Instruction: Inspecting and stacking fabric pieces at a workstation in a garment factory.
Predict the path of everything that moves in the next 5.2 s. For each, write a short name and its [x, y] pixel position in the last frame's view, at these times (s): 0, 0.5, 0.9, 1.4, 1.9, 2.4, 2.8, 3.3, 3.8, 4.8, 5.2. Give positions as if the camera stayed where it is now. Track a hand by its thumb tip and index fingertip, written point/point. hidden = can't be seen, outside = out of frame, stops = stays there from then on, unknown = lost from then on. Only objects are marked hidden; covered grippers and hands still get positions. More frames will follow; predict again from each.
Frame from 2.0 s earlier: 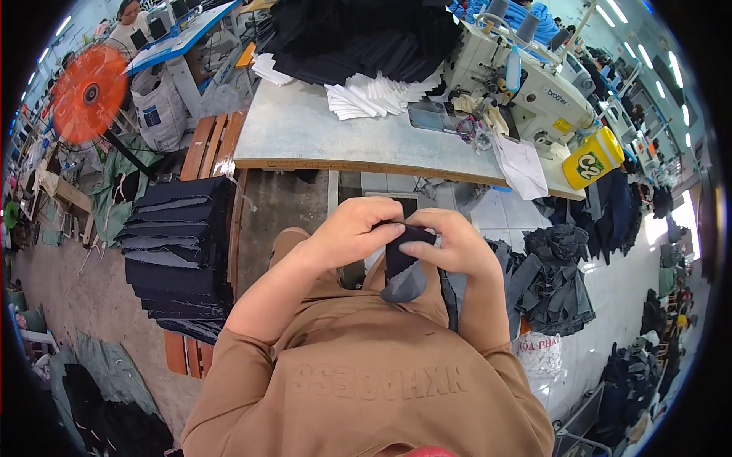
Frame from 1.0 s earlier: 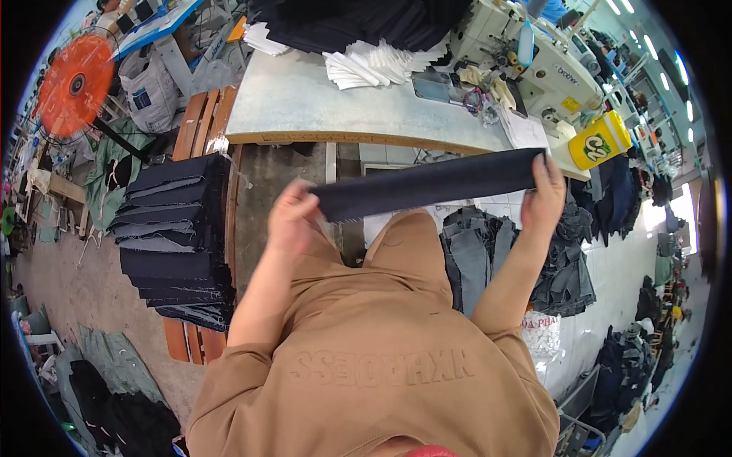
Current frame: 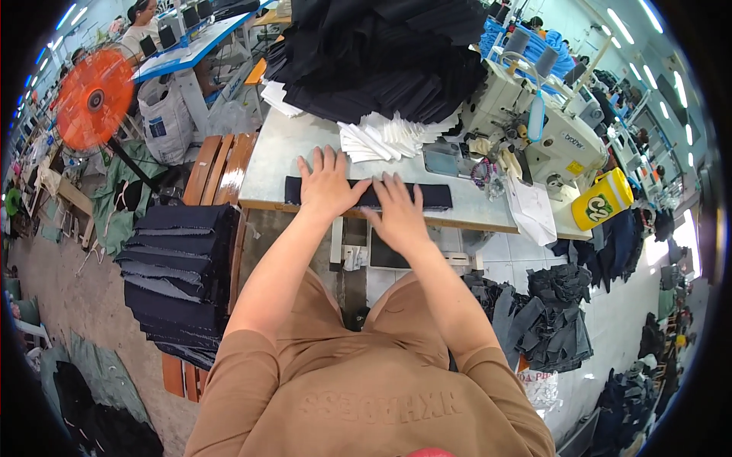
dark denim strip: [368, 193] [355, 193] [347, 189] [325, 198] [158, 311] [170, 312] stops
dark denim strip: hidden hidden hidden hidden hidden hidden hidden [470, 343] [463, 324] [418, 299] [413, 323]
left hand: [364, 181]/[336, 149] [331, 173]/[317, 145] [318, 171]/[298, 139] [262, 194]/[250, 194] [111, 291]/[109, 283] [130, 296]/[121, 293] [107, 296]/[106, 285] [194, 257]/[207, 246] [301, 287]/[308, 282] [380, 292]/[383, 288] [399, 319]/[412, 292]
right hand: [372, 209]/[383, 177] [384, 235]/[389, 189] [393, 209]/[396, 184] [407, 205]/[409, 191] [234, 317]/[212, 302] [242, 331]/[218, 326] [318, 317]/[312, 307] [468, 315]/[474, 312] [472, 304]/[471, 292] [442, 323]/[421, 304] [425, 317]/[422, 302]

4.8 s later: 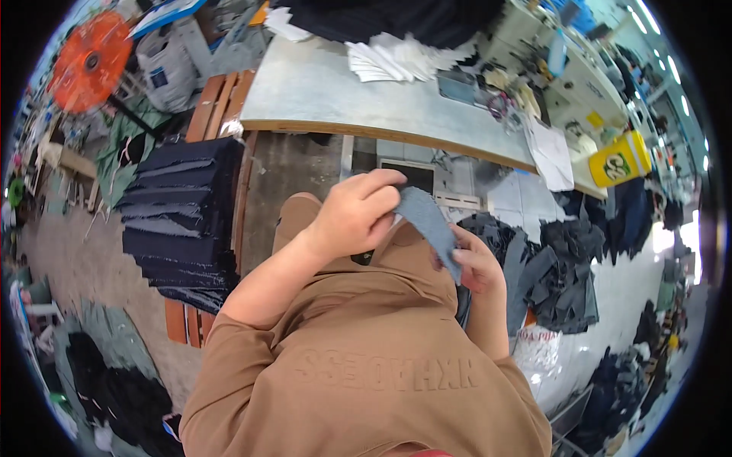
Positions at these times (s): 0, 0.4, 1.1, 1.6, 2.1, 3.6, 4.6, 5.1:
dark denim strip: [430, 223] [425, 250] [414, 240] [381, 237] [373, 233] [414, 236] [413, 255] [412, 259]
left hand: [389, 211]/[392, 204] [409, 243]/[424, 215] [397, 241]/[418, 225] [369, 220]/[372, 214] [369, 212]/[370, 202] [423, 205]/[413, 206] [412, 219]/[401, 216] [408, 227]/[404, 222]
right hand: [456, 253]/[433, 232] [437, 245]/[434, 229] [461, 237]/[462, 238] [406, 279]/[388, 263] [388, 297]/[384, 279] [431, 207]/[438, 190] [430, 235]/[428, 213] [419, 226]/[418, 226]

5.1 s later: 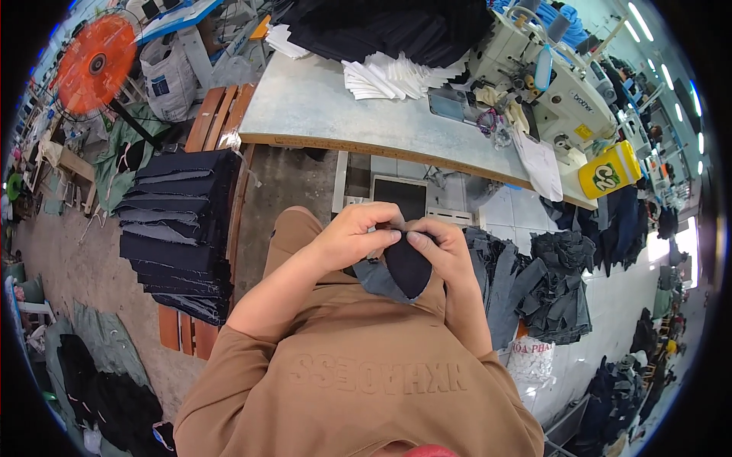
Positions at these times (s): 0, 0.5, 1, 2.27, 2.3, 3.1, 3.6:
dark denim strip: [400, 268] [403, 257] [356, 218] [373, 250] [372, 249] [455, 217] [416, 253]
left hand: [397, 237]/[393, 233] [401, 229]/[402, 219] [275, 166]/[283, 142] [366, 240]/[372, 233] [365, 237]/[372, 230] [432, 278]/[414, 272] [423, 206]/[411, 208]
right hand: [408, 237]/[407, 238] [433, 219]/[417, 205] [437, 256]/[429, 249] [388, 298]/[379, 291] [387, 300]/[379, 292] [458, 176]/[465, 162] [432, 203]/[443, 187]

